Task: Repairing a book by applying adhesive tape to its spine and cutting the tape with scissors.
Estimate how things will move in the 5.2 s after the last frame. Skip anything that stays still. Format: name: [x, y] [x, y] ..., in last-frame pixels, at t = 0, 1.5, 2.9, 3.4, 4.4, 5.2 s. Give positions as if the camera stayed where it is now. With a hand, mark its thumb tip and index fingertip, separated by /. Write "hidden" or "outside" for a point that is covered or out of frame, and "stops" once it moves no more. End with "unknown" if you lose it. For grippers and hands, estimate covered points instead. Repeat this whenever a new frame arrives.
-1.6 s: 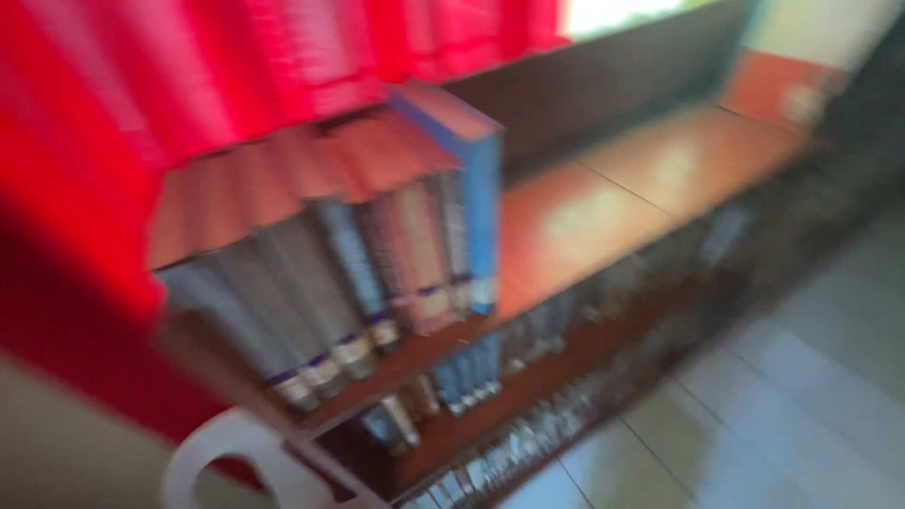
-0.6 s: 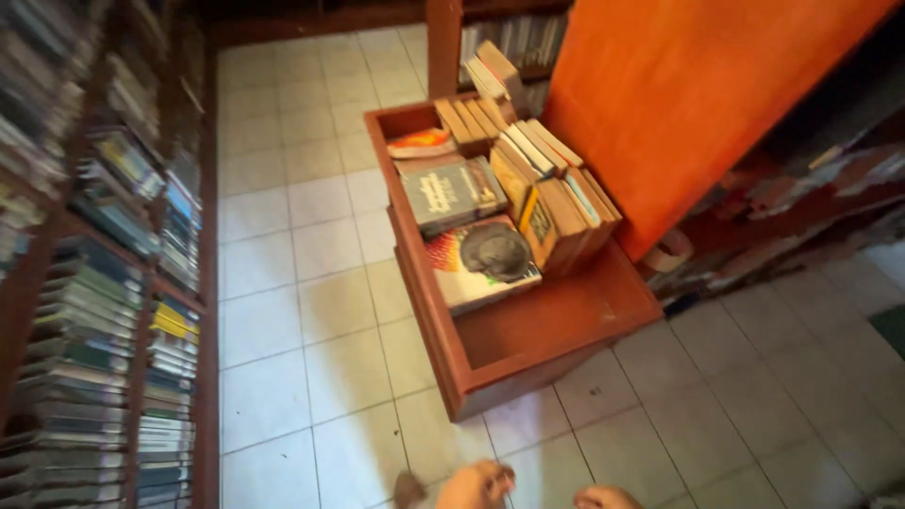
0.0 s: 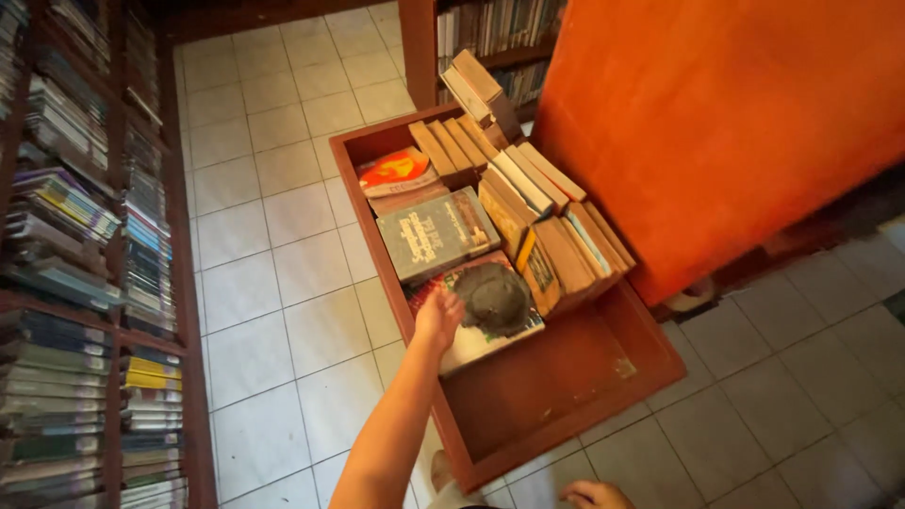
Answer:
grey Sampling Techniques book: [437, 235] [416, 362] [421, 352] [427, 351] [421, 373] [429, 375]
dark grey cloth: [492, 298] [425, 367] [378, 383] [388, 375] [417, 330] [430, 305]
left hand: [439, 289]/[446, 294] [393, 403]/[385, 393] [409, 412]/[403, 404] [416, 413]/[407, 399] [414, 436]/[410, 420] [409, 447]/[373, 418]
right hand: [571, 496]/[561, 499] [429, 422]/[408, 388] [392, 412]/[360, 415] [378, 405]/[350, 389] [399, 360]/[375, 347] [415, 297]/[422, 291]

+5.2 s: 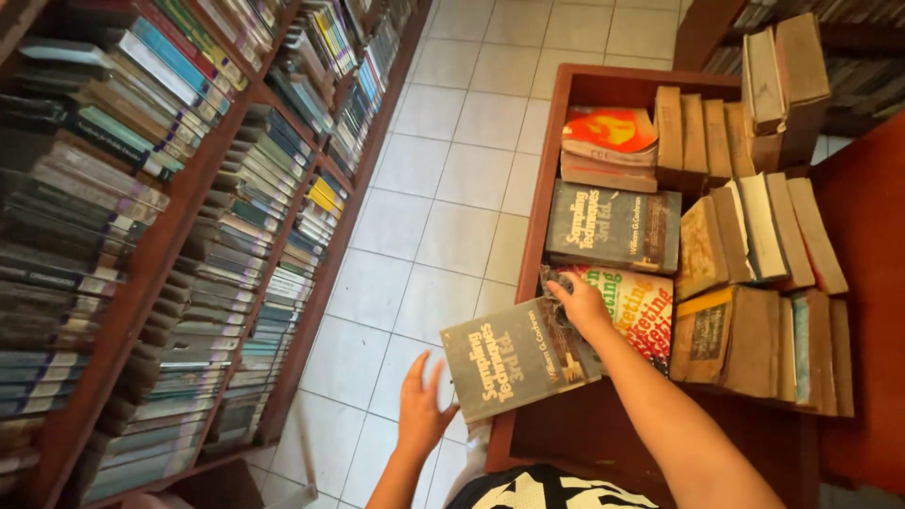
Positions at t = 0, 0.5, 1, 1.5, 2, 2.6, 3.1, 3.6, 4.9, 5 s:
grey Sampling Techniques book: [518, 358] [513, 320] [520, 359] [500, 389] [507, 374] [503, 375] [502, 376] [502, 379] [504, 379] [501, 370]
dark grey cloth: [560, 294] [630, 263] [553, 308] [559, 317] [533, 288] [513, 316] [535, 325] [522, 335] [541, 345] [539, 327]
left hand: [463, 406]/[449, 363] [488, 371]/[474, 342] [504, 401]/[503, 360] [502, 409]/[495, 375] [465, 380]/[473, 367] [431, 381]/[474, 365] [458, 392]/[460, 376] [434, 385]/[468, 373] [450, 386]/[471, 377] [451, 387]/[467, 375]
right hand: [550, 281]/[561, 277] [634, 248]/[631, 256] [545, 309]/[549, 306] [508, 347]/[519, 342] [507, 298]/[501, 280] [480, 349]/[469, 319] [512, 359]/[498, 331] [497, 371]/[483, 349] [521, 384]/[507, 357] [540, 346]/[526, 321]

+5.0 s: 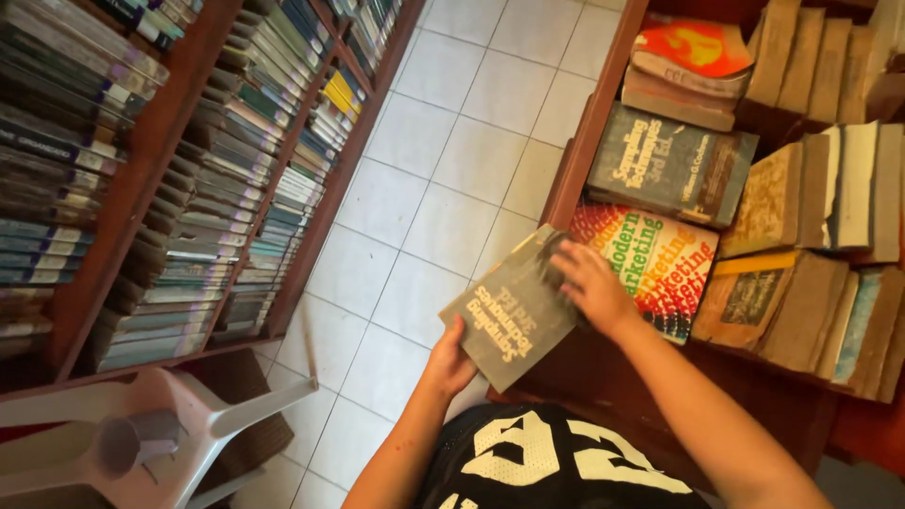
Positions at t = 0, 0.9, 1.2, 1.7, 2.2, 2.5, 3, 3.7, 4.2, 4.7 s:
grey Sampling Techniques book: [515, 307] [543, 327] [558, 333] [586, 363] [591, 379] [587, 363] [548, 312] [554, 276] stops
dark grey cloth: [566, 269] [659, 258] stops
left hand: [461, 318]/[477, 307] [491, 351]/[487, 310] [488, 371]/[488, 315] [474, 399]/[491, 345] [473, 411]/[493, 361] [473, 390]/[502, 341] [499, 279]/[494, 260] [494, 251]/[490, 246] [494, 231]/[494, 222] [617, 344]/[623, 343]
right hand: [561, 289]/[551, 260] [601, 306]/[622, 267] [643, 323]/[667, 288] [710, 385]/[737, 382] [724, 405]/[785, 418] [701, 362]/[744, 331] [620, 292]/[632, 285] [645, 310]/[644, 287] [672, 367]/[666, 356] outside

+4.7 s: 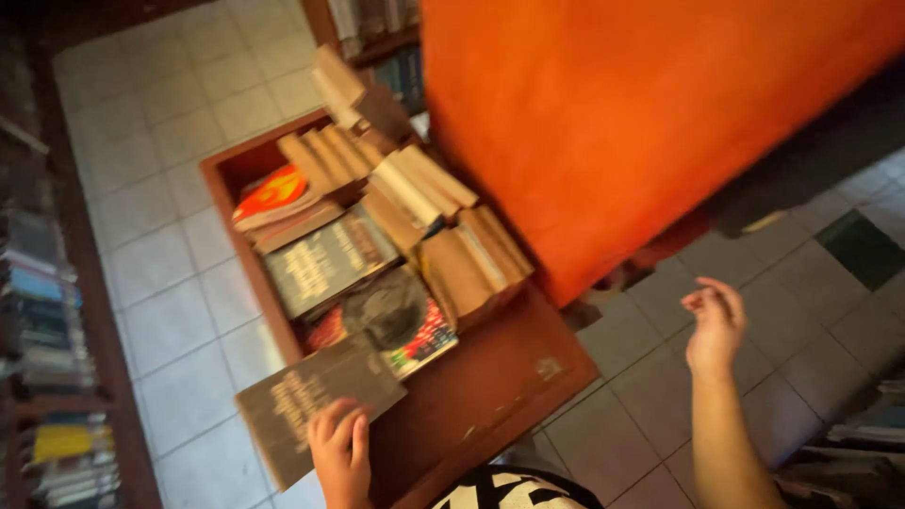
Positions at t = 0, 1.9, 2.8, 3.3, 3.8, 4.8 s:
grey Sampling Techniques book: [320, 406] [320, 406] [320, 406] [320, 406] [320, 406] [339, 402]
blue-handled scissors: hidden [850, 199] [855, 227] hidden hidden hidden
strip of clear tape: hidden [759, 250] [786, 273] hidden hidden hidden
left hand: [362, 417]/[370, 409] [764, 236]/[763, 239] [786, 280]/[784, 293] [603, 387]/[609, 379] [454, 433]/[455, 405] [272, 401]/[250, 393]
right hand: [702, 290]/[698, 281] outside outside/[884, 219] unknown

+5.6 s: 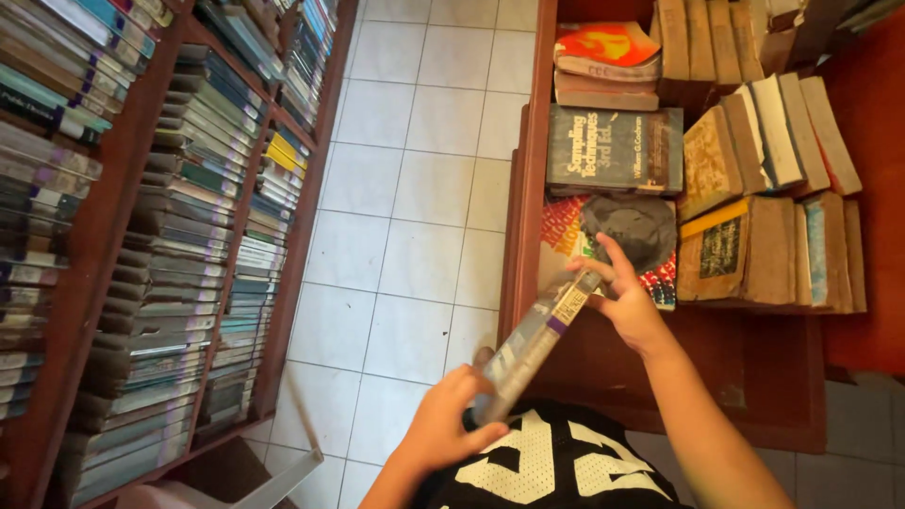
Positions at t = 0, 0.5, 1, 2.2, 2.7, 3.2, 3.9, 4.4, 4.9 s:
left hand: [509, 425]/[487, 393] [568, 298]/[558, 293] [566, 257]/[571, 259] [592, 259]/[577, 277] [586, 255]/[577, 273] [574, 255]/[568, 275] [588, 260]/[585, 279] [580, 261]/[583, 275] [591, 261]/[584, 280]
right hand: [578, 303]/[602, 235] [593, 297]/[622, 262] [612, 277]/[600, 283] [589, 285]/[585, 290] [588, 278]/[585, 285] [588, 274]/[592, 263] stops

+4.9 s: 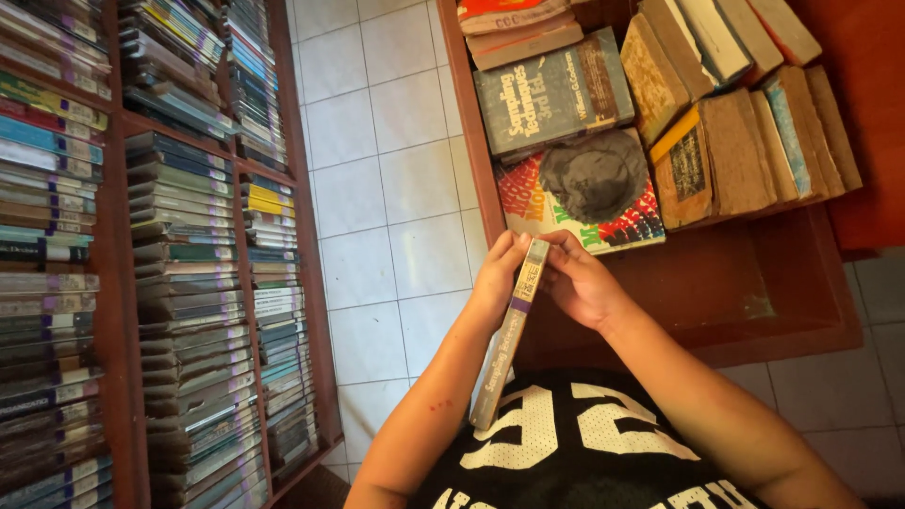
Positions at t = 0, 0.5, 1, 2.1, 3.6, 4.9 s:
grey Sampling Techniques book: [511, 332] [511, 334] [511, 336] [499, 333] [500, 340] [508, 306]
left hand: [531, 235]/[531, 255] [535, 238]/[533, 256] [535, 236]/[532, 253] [520, 265]/[519, 250] [460, 434]/[475, 371] [436, 349]/[412, 333]
right hand: [548, 248]/[542, 238] [554, 243]/[545, 238] [553, 242]/[543, 237] [525, 281]/[527, 237] [551, 277]/[531, 264] [573, 284]/[579, 252]

